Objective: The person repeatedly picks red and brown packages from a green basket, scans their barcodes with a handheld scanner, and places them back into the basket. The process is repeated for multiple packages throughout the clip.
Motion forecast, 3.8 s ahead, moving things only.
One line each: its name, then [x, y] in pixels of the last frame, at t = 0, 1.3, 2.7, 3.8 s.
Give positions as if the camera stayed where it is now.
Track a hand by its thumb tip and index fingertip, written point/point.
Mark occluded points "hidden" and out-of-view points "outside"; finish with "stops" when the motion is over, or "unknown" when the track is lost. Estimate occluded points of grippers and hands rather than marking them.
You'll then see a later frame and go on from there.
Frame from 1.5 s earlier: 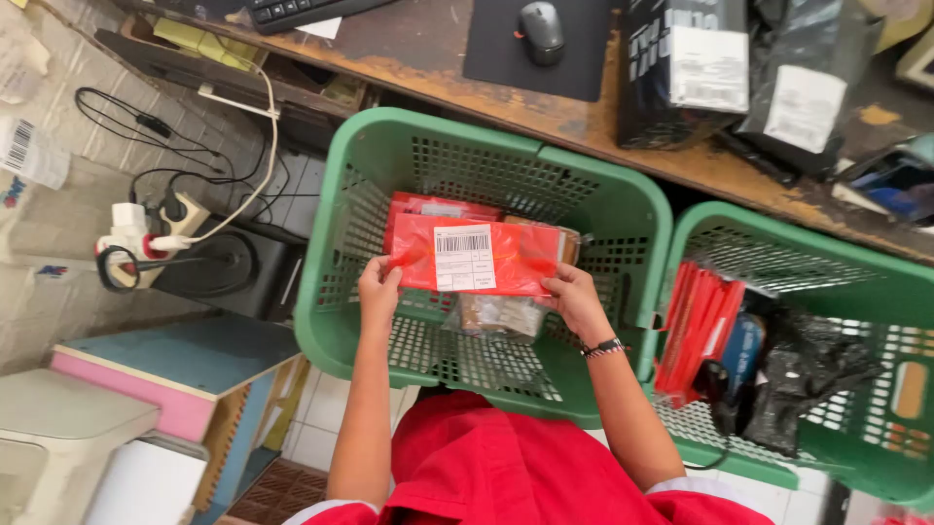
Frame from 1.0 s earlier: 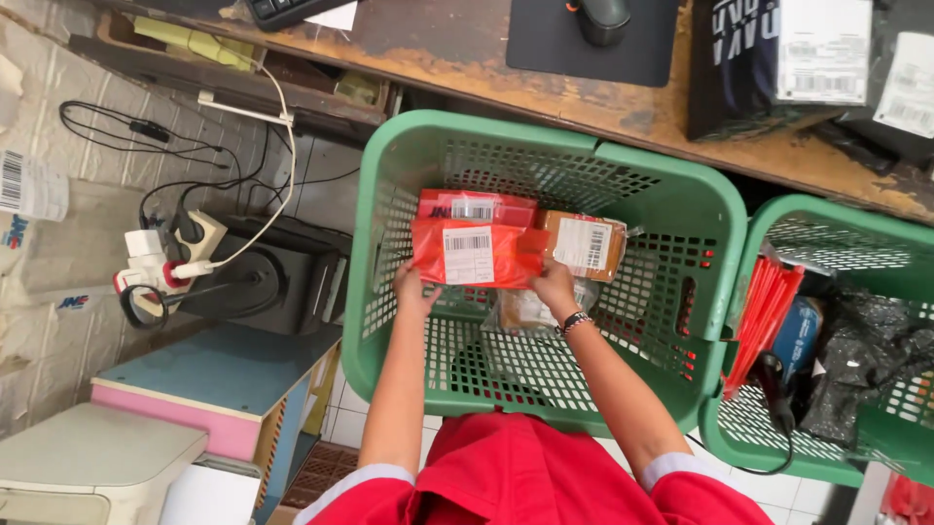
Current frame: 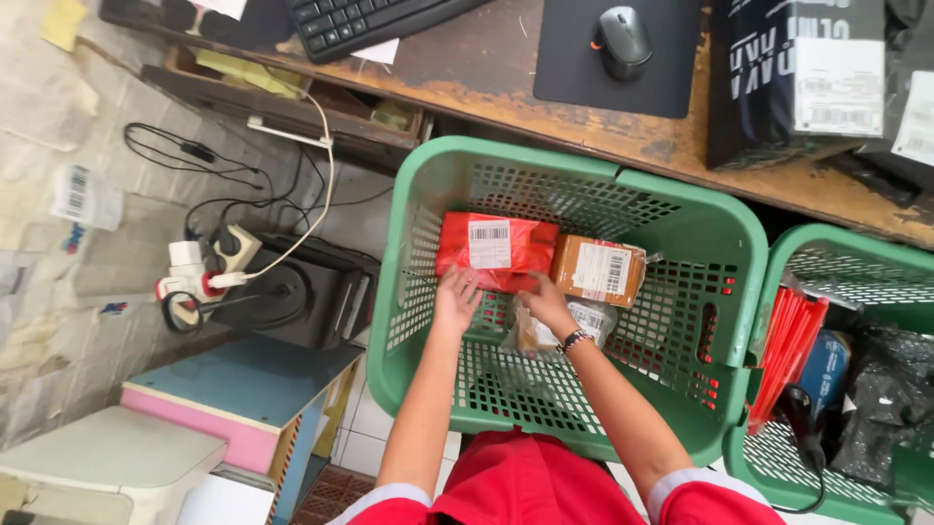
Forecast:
red JNE mailer envelope: hidden [832, 374] [854, 382] [869, 400]
left hand: [455, 272]/[455, 262] [808, 401]/[808, 386] [819, 394]/[818, 380] [813, 409]/[804, 392]
right hand: [523, 295]/[531, 276] [826, 409]/[829, 400] [901, 452]/outside outside/[929, 438]

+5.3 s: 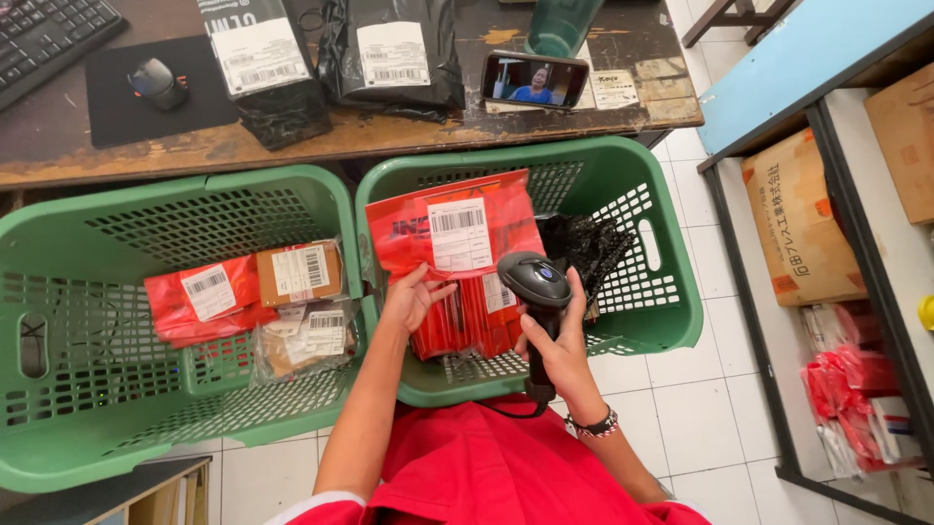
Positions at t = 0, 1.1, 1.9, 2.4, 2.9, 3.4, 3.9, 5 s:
red JNE mailer envelope: [454, 230] [443, 237] [416, 256] [366, 269] [241, 301] [170, 332] [190, 311] [195, 302]
black handheld barcode scanner: [537, 302] [536, 290] [496, 314] stops
left hand: [423, 262]/[433, 251] [415, 272]/[424, 260] [388, 291]/[398, 277] [327, 311]/[336, 294] [176, 362]/[179, 351] [101, 390]/[98, 377] [137, 351]/[133, 338] [271, 315]/[270, 295]
right hand: [528, 320]/[572, 269] [523, 315]/[568, 265] [488, 287]/[487, 284] [432, 273]/[428, 256] [306, 291]/[305, 284] [233, 337]/[238, 329] [239, 318]/[245, 314] [285, 310]/[291, 296]

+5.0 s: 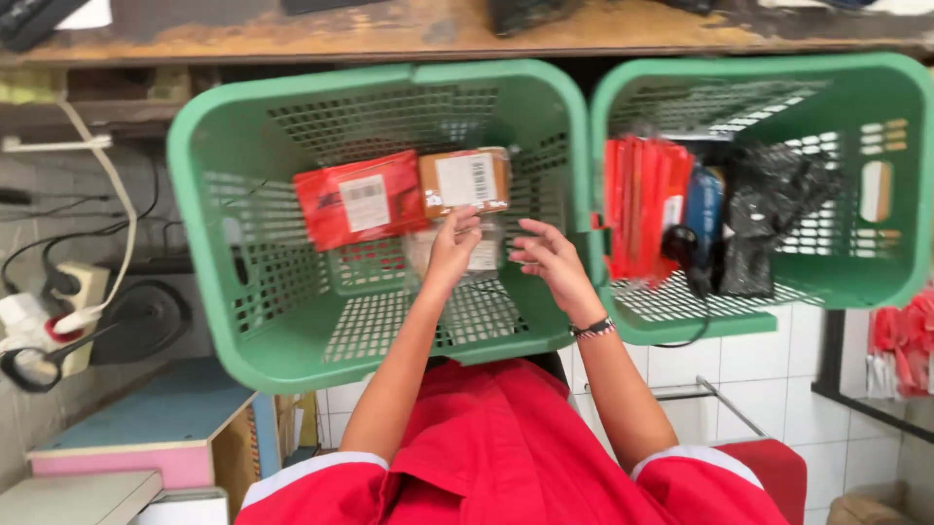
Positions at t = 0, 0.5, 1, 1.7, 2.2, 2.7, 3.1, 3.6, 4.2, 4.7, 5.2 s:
orange-red mailer envelope with barcode label: hidden [718, 216] [702, 201] [689, 191] [651, 232] [669, 238] [699, 246] [722, 251] [672, 247] [678, 248] [683, 221]
black handheld barcode scanner: [687, 257] [687, 257] [687, 257] [687, 257] [687, 257] [687, 257] [687, 257] [687, 257] [687, 257] [682, 281] [847, 281]
left hand: [476, 234]/[471, 211] [672, 263]/[677, 243] [678, 298]/[679, 277] [670, 293]/[670, 270] [672, 262]/[643, 238] [652, 254]/[637, 241] [674, 271]/[668, 254] [664, 276]/[659, 268] [634, 275]/[632, 269] [629, 276]/[625, 267] [637, 253]/[633, 244]
right hand: [529, 243]/[523, 224] [710, 271]/[701, 260] [683, 236]/[685, 235] [671, 217]/[676, 216] [689, 284]/[700, 281] [723, 267]/[754, 241] [764, 267]/[760, 255] [798, 273]/[787, 261] [754, 254]/[746, 244] [698, 231]/[680, 226] [828, 314]/[870, 269]

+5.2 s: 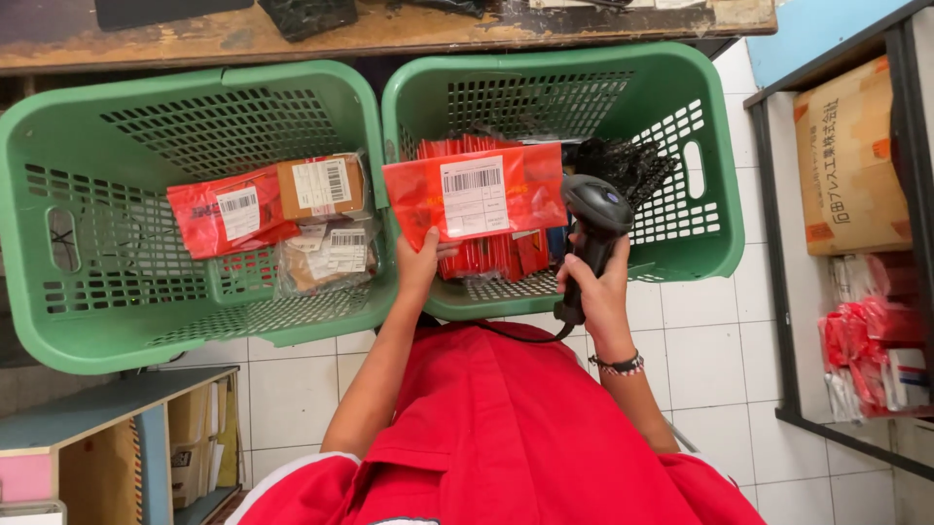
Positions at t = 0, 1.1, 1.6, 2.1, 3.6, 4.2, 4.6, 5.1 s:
orange-red mailer envelope with barcode label: [474, 194] [464, 194] [428, 204] [394, 218] [214, 219] [226, 207] [241, 212] [230, 197]
black handheld barcode scanner: [594, 229] [531, 249] [536, 203] [512, 259] [533, 251] stops
left hand: [432, 225]/[436, 220] [422, 228]/[427, 221] [391, 243]/[396, 236] [358, 261]/[365, 251] [175, 264]/[179, 253] [204, 240]/[200, 240] [220, 241]/[195, 245] [300, 195]/[307, 186]
right hand: [570, 257]/[608, 215] [520, 281]/[582, 216] [514, 232]/[551, 192] [499, 215]/[495, 219] [275, 217]/[276, 215] [279, 206]/[285, 194] [283, 227]/[287, 216] [381, 206]/[383, 192]

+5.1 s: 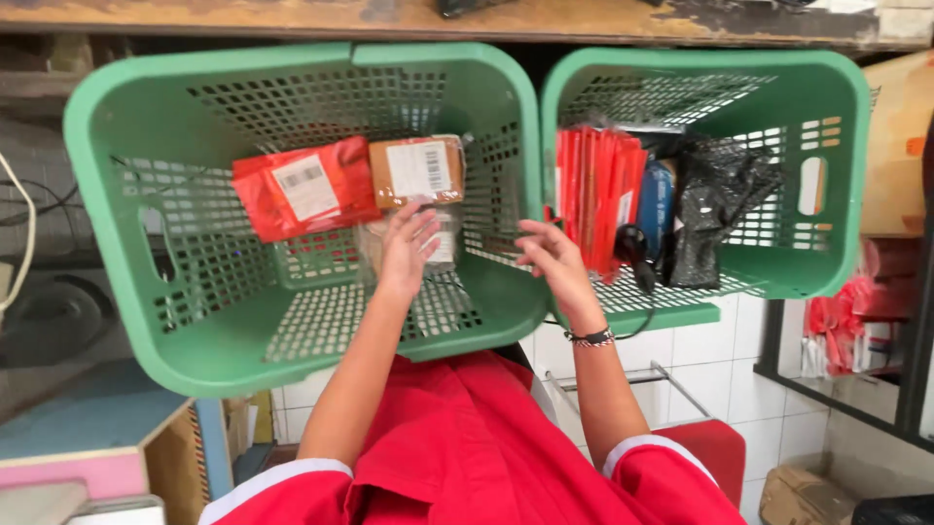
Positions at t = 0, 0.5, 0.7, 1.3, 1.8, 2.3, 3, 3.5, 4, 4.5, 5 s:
red JNE mailer envelope with orange triangle: hidden [638, 210] [630, 208] [621, 200] [599, 251] [602, 256] [635, 277] [597, 266] [583, 255] [581, 241] [594, 225]
black handheld barcode scanner: [635, 254] [635, 254] [635, 254] [635, 254] [635, 254] hidden hidden hidden [620, 278] [674, 255] [731, 301]
left hand: [415, 220]/[416, 206] [596, 295]/[599, 280] [595, 302]/[597, 286] [590, 297]/[589, 282] [606, 269]/[593, 253] [589, 286]/[581, 261] [578, 291]/[574, 270] [541, 292]/[538, 266] [529, 289]/[523, 263] [531, 272]/[526, 246] [545, 258]/[541, 234]
right hand: [530, 249]/[524, 229] [647, 261]/[648, 251] [623, 245]/[623, 242] [609, 244]/[614, 242] [631, 306]/[634, 298] [666, 286]/[658, 265] [715, 280]/[704, 270] [714, 251]/[705, 259] [619, 232]/[625, 226] [656, 273]/[696, 230] [704, 329]/[698, 305]

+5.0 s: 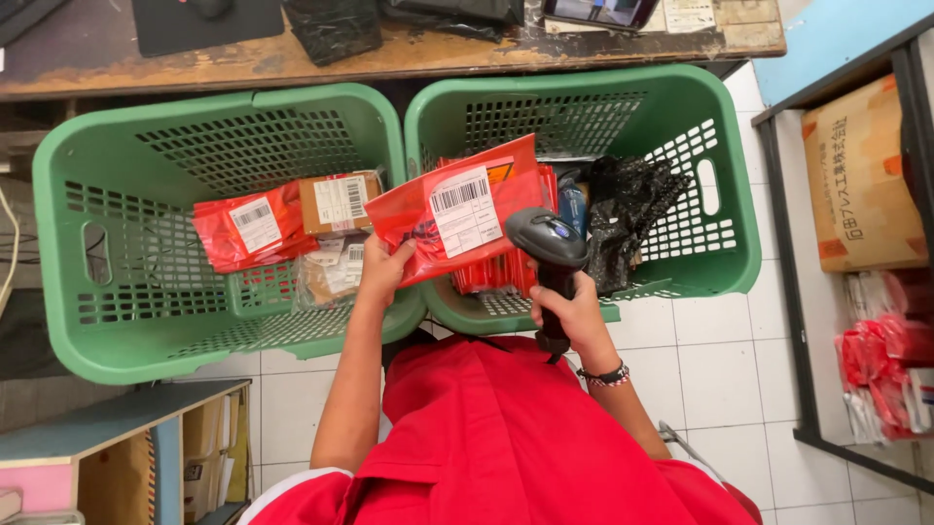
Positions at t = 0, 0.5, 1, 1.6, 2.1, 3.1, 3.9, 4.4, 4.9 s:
red JNE mailer envelope with orange triangle: [460, 211] [445, 209] [446, 207] [416, 218] [401, 220] [284, 236] [250, 217] [229, 219] [264, 218]
black handheld barcode scanner: [550, 258] [498, 275] [505, 281] [514, 234] [486, 267] [481, 254] stops
left hand: [413, 241]/[409, 220] [401, 244]/[394, 225] [402, 243]/[397, 224] [386, 251]/[376, 231] [366, 260]/[354, 237] [204, 265]/[212, 268] [199, 289]/[175, 267] [215, 262]/[204, 268] [234, 250]/[232, 237]
right hand: [534, 289]/[534, 269] [499, 312]/[502, 281] [504, 320]/[505, 289] [500, 258]/[526, 224] [485, 247]/[499, 232] [361, 234]/[358, 228] [298, 235]/[297, 234] [266, 228]/[264, 228] [311, 233]/[319, 231]

